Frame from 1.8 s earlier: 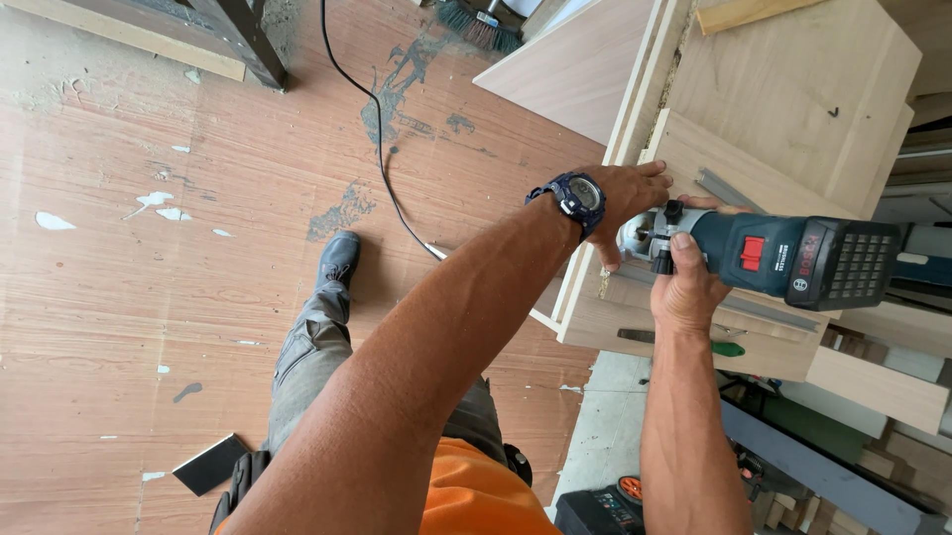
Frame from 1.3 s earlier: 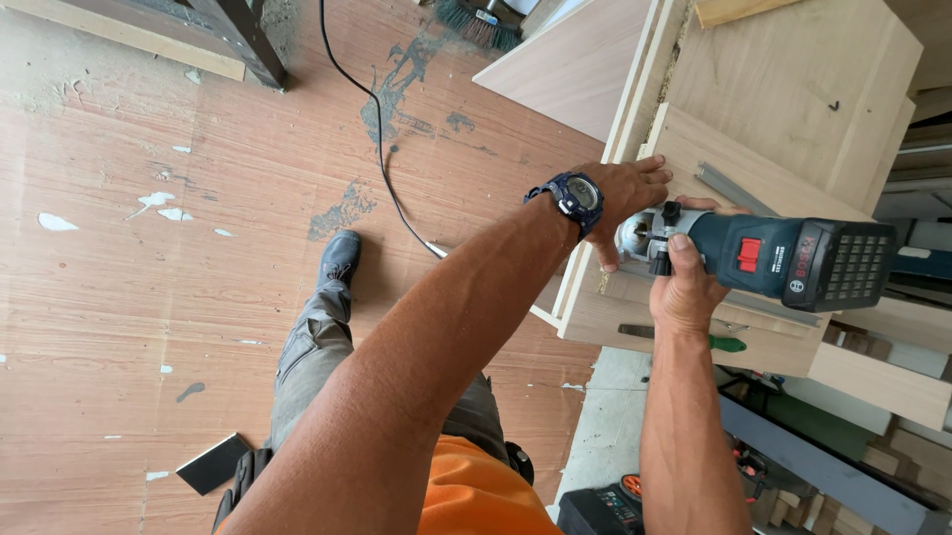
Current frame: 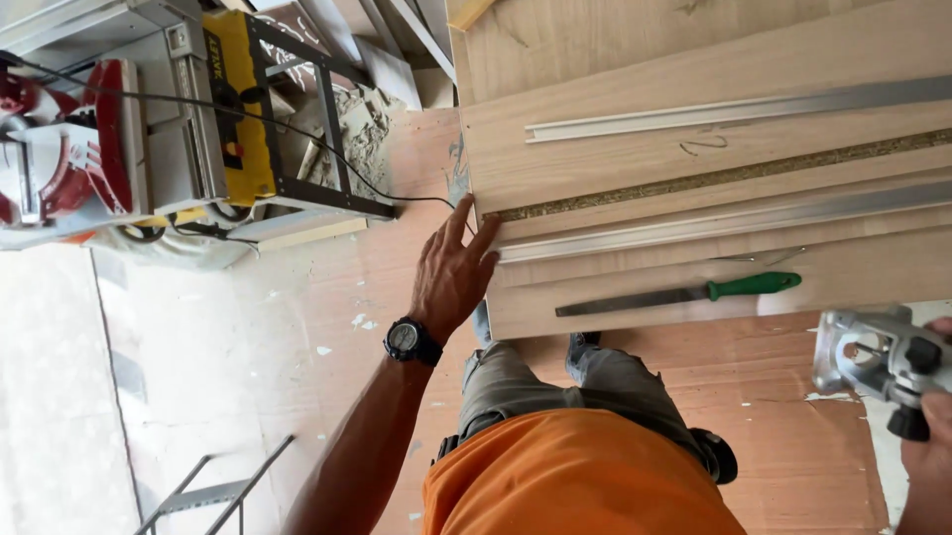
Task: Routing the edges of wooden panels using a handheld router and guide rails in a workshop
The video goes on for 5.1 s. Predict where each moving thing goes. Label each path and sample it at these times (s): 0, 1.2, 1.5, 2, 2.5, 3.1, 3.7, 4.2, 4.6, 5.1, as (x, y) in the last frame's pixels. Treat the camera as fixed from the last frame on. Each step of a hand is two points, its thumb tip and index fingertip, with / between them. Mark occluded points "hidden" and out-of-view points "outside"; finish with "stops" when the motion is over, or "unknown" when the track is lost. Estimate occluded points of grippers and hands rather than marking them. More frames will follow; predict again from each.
Bosch cordless trim router: (890, 361) outside outside outside outside outside outside outside outside outside
aluminium channel rail: (773, 107) (773, 107) (773, 107) (773, 107) (644, 118) (705, 100) (789, 53) stops
grooved wooden panel with pencil marking: (744, 146) (744, 146) (736, 134) (678, 142) (659, 143) (640, 148) stops
left hand: (492, 253)/(496, 219) (810, 243)/(805, 223) (846, 181)/(859, 154) (801, 196)/(803, 172) outside outside/(942, 82) outside/(948, 83) outside/(946, 84) outside/(951, 75) outside
right hand: (929, 384)/(947, 326) outside outside outside outside outside outside outside outside outside

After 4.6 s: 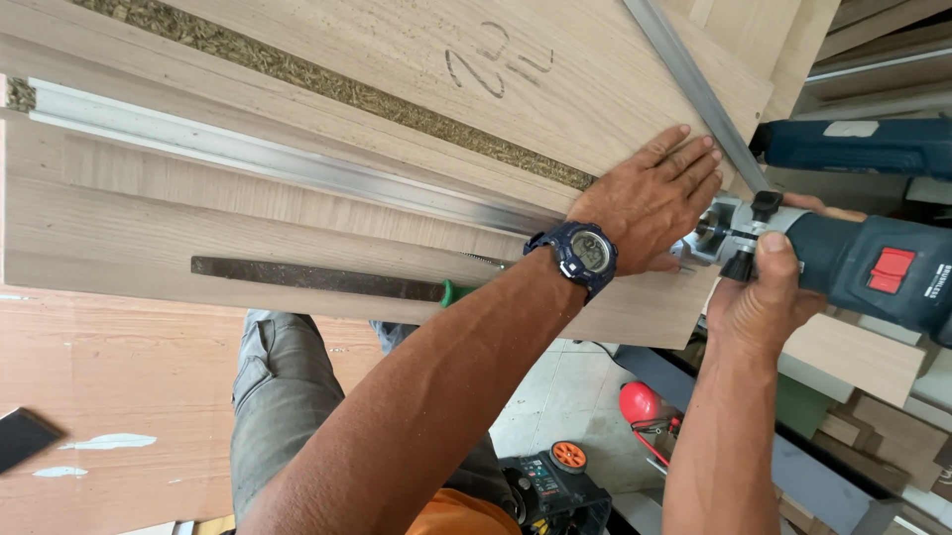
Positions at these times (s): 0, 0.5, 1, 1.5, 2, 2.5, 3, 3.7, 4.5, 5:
right hand: (770, 233)/(820, 218) (775, 230)/(820, 213) (777, 235)/(832, 217) (775, 237)/(830, 218) (775, 235)/(844, 207) (778, 234)/(828, 214) (777, 239)/(836, 217) (778, 235)/(839, 212) (779, 232)/(844, 207) (781, 235)/(834, 213)

